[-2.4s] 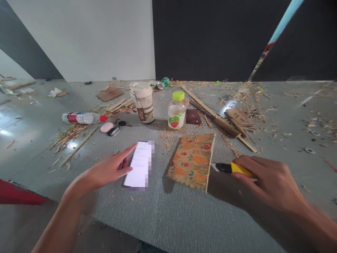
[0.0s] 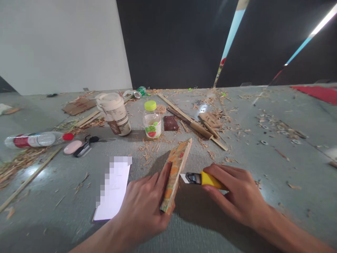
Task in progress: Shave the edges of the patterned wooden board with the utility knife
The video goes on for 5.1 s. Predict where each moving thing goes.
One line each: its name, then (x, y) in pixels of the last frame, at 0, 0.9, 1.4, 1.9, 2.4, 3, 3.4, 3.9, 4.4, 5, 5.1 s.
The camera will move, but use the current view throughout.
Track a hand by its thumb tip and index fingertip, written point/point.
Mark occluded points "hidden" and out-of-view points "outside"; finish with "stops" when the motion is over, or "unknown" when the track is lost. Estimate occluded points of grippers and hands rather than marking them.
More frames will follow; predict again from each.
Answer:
patterned wooden board: (176, 174) (176, 174) (178, 175) (178, 174) (178, 173) (182, 183) (180, 183) (179, 178) (180, 183) (186, 199) (186, 196)
yellow utility knife: (203, 179) (200, 196) (201, 192) (202, 179) (204, 173) (226, 151) (209, 174) (209, 163) (216, 162) (252, 129) (248, 132)
left hand: (166, 194)/(171, 164) (165, 199)/(169, 163) (165, 200)/(170, 163) (169, 196)/(171, 164) (169, 198)/(171, 166) (171, 207)/(179, 172) (170, 204)/(177, 170) (171, 201)/(177, 169) (174, 204)/(181, 173) (172, 218)/(184, 182) (175, 217)/(186, 182)
right hand: (204, 185)/(205, 181) (199, 205)/(199, 191) (200, 200)/(201, 189) (203, 186)/(206, 180) (202, 179)/(207, 174) (226, 156)/(229, 162) (208, 179)/(215, 183) (208, 165)/(215, 164) (215, 166)/(220, 171) (242, 134)/(254, 146) (247, 134)/(255, 148)

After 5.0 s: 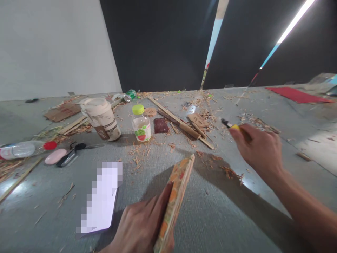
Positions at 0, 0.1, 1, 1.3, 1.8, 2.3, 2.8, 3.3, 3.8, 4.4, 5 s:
patterned wooden board: (175, 199) (175, 195) (167, 182) (167, 182) (167, 183) (171, 192) (168, 187) (168, 186) (168, 185) stops
yellow utility knife: (233, 128) (230, 131) (189, 187) (189, 186) (192, 181) (213, 143) (194, 175) (194, 177) (194, 178) (189, 191) (188, 196)
left hand: (161, 219)/(171, 182) (164, 218)/(174, 182) (162, 202)/(167, 171) (162, 202)/(168, 172) (164, 204)/(167, 172) (163, 215)/(169, 177) (163, 207)/(169, 174) (164, 207)/(169, 173) (163, 207)/(169, 176) (162, 205)/(168, 173) (161, 206)/(166, 171)
right hand: (225, 133)/(235, 143) (228, 133)/(235, 145) (188, 194)/(197, 194) (188, 194)/(197, 192) (191, 186)/(199, 186) (210, 146)/(221, 156) (193, 181)/(202, 185) (193, 183)/(200, 185) (193, 184)/(202, 187) (188, 198)/(196, 196) (187, 204)/(195, 199)

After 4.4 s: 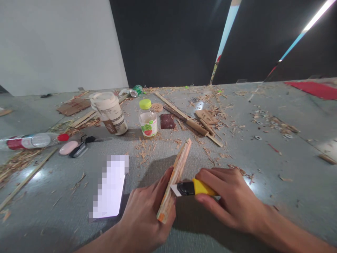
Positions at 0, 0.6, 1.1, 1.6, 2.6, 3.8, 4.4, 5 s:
yellow utility knife: (196, 188) (196, 193) (204, 176) (197, 184) (199, 179) (206, 171) (226, 135) (201, 172)
right hand: (196, 195)/(203, 194) (194, 201)/(202, 196) (203, 179)/(210, 182) (195, 192)/(204, 191) (198, 185)/(206, 187) (205, 175)/(211, 177) (221, 141)/(232, 150) (200, 175)/(207, 177)

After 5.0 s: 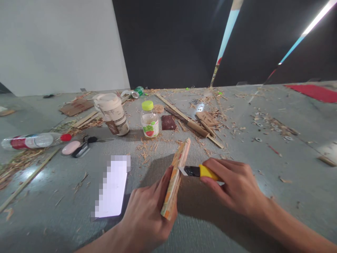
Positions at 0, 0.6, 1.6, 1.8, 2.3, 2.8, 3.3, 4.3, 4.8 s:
left hand: (170, 198)/(174, 168) (171, 200)/(176, 170) (171, 201)/(175, 168) (171, 200)/(175, 168) (113, 203)/(111, 176) (112, 193)/(108, 169) (110, 193)/(109, 171) (110, 191)/(109, 170) (117, 198)/(109, 169)
right hand: (201, 176)/(208, 177) (200, 182)/(207, 185) (202, 180)/(211, 182) (201, 179)/(211, 183) (203, 179)/(210, 184) (205, 177)/(208, 183) (204, 176)/(210, 184) (204, 177)/(211, 185) (203, 177)/(208, 184)

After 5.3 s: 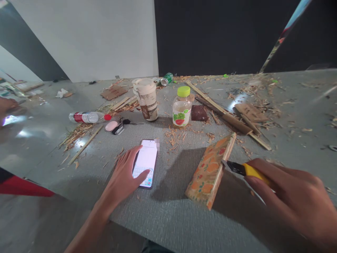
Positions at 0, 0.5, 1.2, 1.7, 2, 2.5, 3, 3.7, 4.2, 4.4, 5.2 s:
left hand: (146, 168)/(142, 147) (135, 165)/(139, 147) (133, 163)/(138, 149) (135, 173)/(138, 149) (139, 174)/(138, 149) (137, 169)/(139, 148) (142, 172)/(140, 149) (134, 159)/(138, 147) (156, 158)/(156, 143) (143, 148)/(145, 137) (136, 148)/(143, 142)
right hand: (249, 174)/(254, 184) (250, 174)/(251, 181) (250, 175)/(248, 179) (249, 175)/(248, 179) (250, 174)/(249, 178) (250, 175)/(248, 176) (250, 175)/(251, 181) (250, 174)/(250, 179) (250, 175)/(256, 184) (249, 175)/(254, 184) (250, 174)/(247, 176)

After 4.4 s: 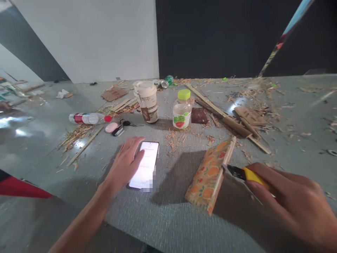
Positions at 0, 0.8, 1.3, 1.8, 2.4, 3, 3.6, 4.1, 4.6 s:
left hand: (143, 150)/(146, 139) (136, 150)/(143, 144) (137, 152)/(142, 144) (140, 154)/(143, 145) (141, 163)/(141, 146) (141, 181)/(141, 153) (140, 185)/(140, 153) (138, 185)/(139, 154) (142, 177)/(142, 153)
right hand: (250, 179)/(254, 188) (250, 179)/(247, 180) (249, 179)/(246, 180) (249, 180)/(247, 182) (251, 181)/(248, 182) (249, 182)/(248, 184) (250, 180)/(246, 180) (250, 180)/(249, 184) (250, 179)/(246, 180)

